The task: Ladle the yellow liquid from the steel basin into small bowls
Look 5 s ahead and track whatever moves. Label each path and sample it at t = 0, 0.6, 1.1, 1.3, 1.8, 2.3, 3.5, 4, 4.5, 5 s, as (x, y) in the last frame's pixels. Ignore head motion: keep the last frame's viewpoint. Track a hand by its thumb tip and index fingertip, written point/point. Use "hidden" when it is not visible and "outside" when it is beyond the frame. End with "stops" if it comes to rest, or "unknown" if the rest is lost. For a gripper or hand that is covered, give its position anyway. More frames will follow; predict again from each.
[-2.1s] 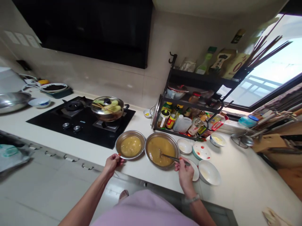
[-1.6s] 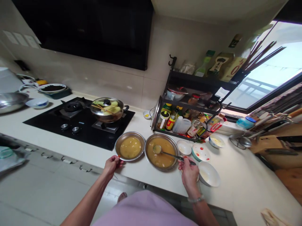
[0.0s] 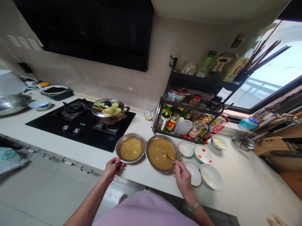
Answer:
steel ladle: (171, 160) (175, 158) (167, 153) (159, 150) (162, 152) (172, 159) (153, 149) (164, 151) (172, 160) (173, 157)
right hand: (176, 165)/(174, 162) (188, 158)/(187, 159) (180, 152)/(180, 153) (171, 150)/(170, 150) (171, 160)/(168, 156) (181, 160)/(179, 160) (163, 151)/(162, 151) (172, 156)/(169, 154) (182, 160)/(181, 160) (186, 157)/(185, 158)

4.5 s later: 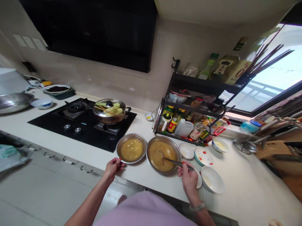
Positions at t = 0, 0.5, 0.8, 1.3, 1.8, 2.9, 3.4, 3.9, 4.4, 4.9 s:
steel ladle: (173, 161) (174, 159) (170, 155) (152, 150) (168, 154) (173, 155) (156, 149) (163, 152) (171, 160) (171, 157)
right hand: (183, 162)/(181, 162) (187, 159)/(186, 160) (183, 155)/(182, 156) (161, 155)/(158, 154) (175, 160)/(171, 157) (186, 155)/(186, 156) (167, 150)/(165, 150) (171, 159)/(168, 156) (181, 160)/(180, 160) (183, 157)/(184, 158)

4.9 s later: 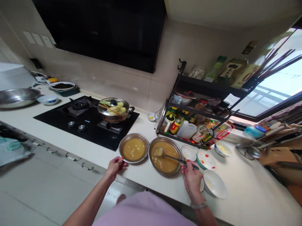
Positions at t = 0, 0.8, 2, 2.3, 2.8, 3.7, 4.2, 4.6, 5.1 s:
steel ladle: (174, 159) (156, 149) (176, 161) (175, 158) (155, 150) (175, 160) (173, 157) (158, 150) (171, 152)
right hand: (186, 159)/(187, 160) (166, 158)/(162, 155) (188, 162)/(189, 163) (187, 159)/(187, 160) (167, 154)/(165, 152) (186, 161)/(186, 161) (185, 158)/(185, 158) (169, 151)/(168, 151) (178, 162)/(175, 158)

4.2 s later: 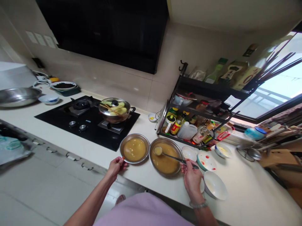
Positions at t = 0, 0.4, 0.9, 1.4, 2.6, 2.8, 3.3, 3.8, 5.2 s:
steel ladle: (174, 158) (159, 151) (172, 153) (177, 162) (156, 152) (166, 153) (172, 164) (173, 163) (154, 152)
right hand: (186, 159)/(186, 159) (170, 152)/(169, 152) (179, 163)/(176, 159) (189, 164)/(189, 165) (165, 159)/(163, 156) (173, 163)/(171, 159) (183, 166)/(183, 166) (186, 164)/(186, 164) (165, 159)/(163, 156)

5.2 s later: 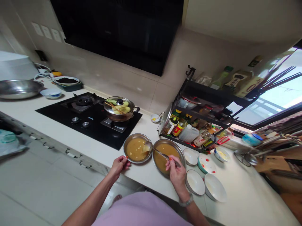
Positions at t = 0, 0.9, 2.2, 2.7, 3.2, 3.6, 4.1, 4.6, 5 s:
steel ladle: (160, 153) (179, 167) (159, 156) (167, 169) (163, 166) (165, 168) (170, 170) (166, 167) (168, 165)
left hand: (129, 157)/(127, 160) (130, 157)/(127, 160) (125, 155)/(123, 156) (166, 175)/(171, 173) (163, 166)/(162, 169) (167, 166)/(166, 166) (172, 169)/(169, 168) (161, 164)/(163, 164) (163, 163)/(164, 163)
right hand: (171, 159)/(169, 157) (192, 169)/(191, 171) (167, 165)/(161, 162) (171, 182)/(165, 178) (195, 196)/(191, 189) (216, 212)/(210, 207) (213, 206)/(208, 201) (212, 195)/(203, 189) (205, 191)/(199, 184)

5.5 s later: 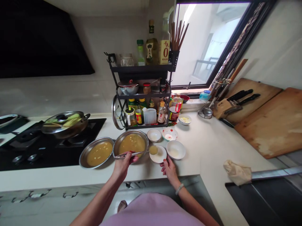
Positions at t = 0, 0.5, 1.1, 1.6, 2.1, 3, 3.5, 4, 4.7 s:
steel ladle: (138, 153) (147, 159) (126, 156) (121, 154) (135, 152) (126, 151) (120, 156) (120, 153) (145, 159)
left hand: (132, 151)/(135, 152) (144, 166)/(148, 162) (123, 157)/(124, 156) (114, 153)/(117, 153) (129, 151)/(131, 151) (122, 154)/(124, 151) (116, 155)/(117, 155) (114, 154)/(115, 153) (143, 160)/(145, 159)

